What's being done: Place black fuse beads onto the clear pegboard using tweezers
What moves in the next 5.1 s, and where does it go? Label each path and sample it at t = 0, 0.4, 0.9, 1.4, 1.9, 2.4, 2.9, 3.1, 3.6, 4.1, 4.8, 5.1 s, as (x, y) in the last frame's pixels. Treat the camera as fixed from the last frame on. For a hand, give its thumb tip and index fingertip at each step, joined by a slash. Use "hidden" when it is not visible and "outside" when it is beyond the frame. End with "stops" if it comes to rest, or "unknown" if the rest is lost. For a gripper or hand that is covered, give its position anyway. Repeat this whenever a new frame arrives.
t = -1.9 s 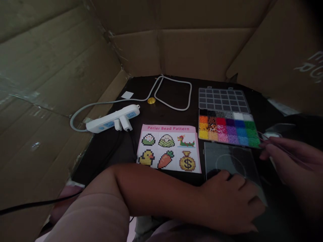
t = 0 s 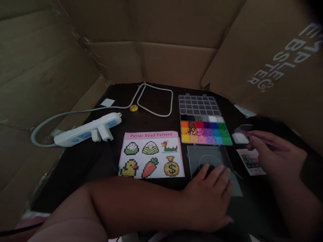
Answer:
pink tweezers: (263, 141) (261, 140) (253, 131) (209, 127) stops
left hand: (237, 219)/(232, 183) (237, 219)/(230, 182) (238, 220)/(229, 181) (236, 217)/(229, 181) (235, 217)/(228, 181) (235, 217)/(229, 181) (235, 217)/(229, 181) (236, 217)/(229, 181) (236, 217)/(229, 182) (235, 216)/(229, 182) (233, 205)/(228, 181) (228, 194)/(228, 180)
right hand: (249, 136)/(250, 130) (246, 135)/(248, 131) (239, 129)/(240, 124) (200, 126)/(199, 125) (199, 126)/(197, 125) stops

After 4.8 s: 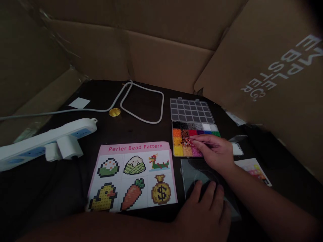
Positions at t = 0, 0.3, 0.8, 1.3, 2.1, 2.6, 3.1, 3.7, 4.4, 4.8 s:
pink tweezers: (204, 141) (203, 141) (203, 141) (203, 141) (203, 140) (203, 140) (203, 140) (202, 140) (203, 140) (211, 137)
left hand: (235, 238)/(227, 204) (228, 223)/(227, 202) outside/(226, 203) outside/(227, 204) outside/(227, 204) outside/(227, 204) outside/(227, 204) outside/(227, 204) outside/(227, 204) outside/(227, 204)
right hand: (193, 140)/(192, 139) (193, 140)/(192, 138) (193, 140)/(191, 138) (193, 140)/(191, 138) (194, 140)/(191, 138) (194, 140)/(192, 138) (193, 140)/(191, 138) (193, 140)/(191, 137) (194, 139)/(193, 138) (201, 135)/(202, 134)

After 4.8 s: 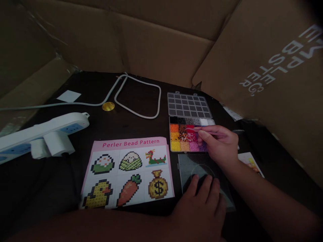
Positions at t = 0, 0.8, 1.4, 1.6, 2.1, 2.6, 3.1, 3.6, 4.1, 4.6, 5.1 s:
pink tweezers: (208, 132) (219, 123) (221, 133) (229, 133) (237, 156) (230, 160) (227, 156) (226, 161) (225, 161) stops
left hand: (232, 240)/(222, 196) (235, 215)/(219, 176) (229, 211)/(221, 182) (236, 228)/(227, 198) outside/(232, 221) outside/(231, 217) outside/(231, 217) outside/(230, 213) outside/(228, 213) stops
right hand: (198, 131)/(199, 129) (215, 122)/(216, 123) (215, 132)/(218, 131) (225, 133)/(231, 130) (232, 156)/(236, 153) (220, 159)/(221, 156) (219, 156)/(220, 155) (219, 160)/(219, 160) (216, 160)/(217, 160) stops

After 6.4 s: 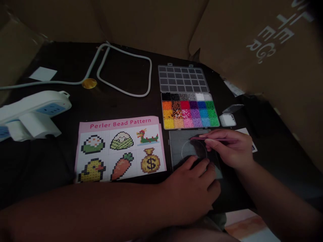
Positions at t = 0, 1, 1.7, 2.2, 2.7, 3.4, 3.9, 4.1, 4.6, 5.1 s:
pink tweezers: (214, 139) (216, 138) (215, 138) (218, 136) (223, 118) (193, 107) (187, 115) stops
right hand: (206, 140)/(207, 140) (207, 139)/(209, 139) (206, 138)/(207, 139) (209, 137)/(210, 135) (208, 118)/(208, 116) (183, 108)/(183, 107) (177, 115)/(176, 114) stops

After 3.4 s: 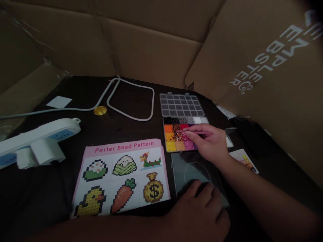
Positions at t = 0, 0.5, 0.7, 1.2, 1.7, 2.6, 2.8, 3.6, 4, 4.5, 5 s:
pink tweezers: (195, 132) (190, 138) (189, 139) (189, 138) (189, 138) (192, 137) (189, 139) (187, 140) (187, 140) (201, 136) (228, 159)
right hand: (186, 132)/(185, 131) (181, 138)/(180, 138) (181, 139)/(179, 138) (181, 139)/(179, 138) (181, 139)/(179, 138) (182, 138)/(181, 137) (179, 140)/(177, 138) (178, 140)/(176, 139) (178, 140)/(176, 140) (189, 137)/(190, 136) (216, 157)/(216, 155)

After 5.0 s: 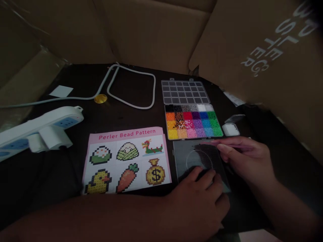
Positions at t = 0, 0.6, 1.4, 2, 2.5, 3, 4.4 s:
pink tweezers: (230, 145) (221, 144) (219, 145) (220, 146) (219, 147) (217, 151) (217, 151)
right hand: (217, 144)/(217, 141) (212, 142)/(212, 143) (211, 144)/(212, 145) (210, 145)/(211, 145) (210, 147)/(211, 147) (211, 152)/(209, 151) (211, 153)/(210, 152)

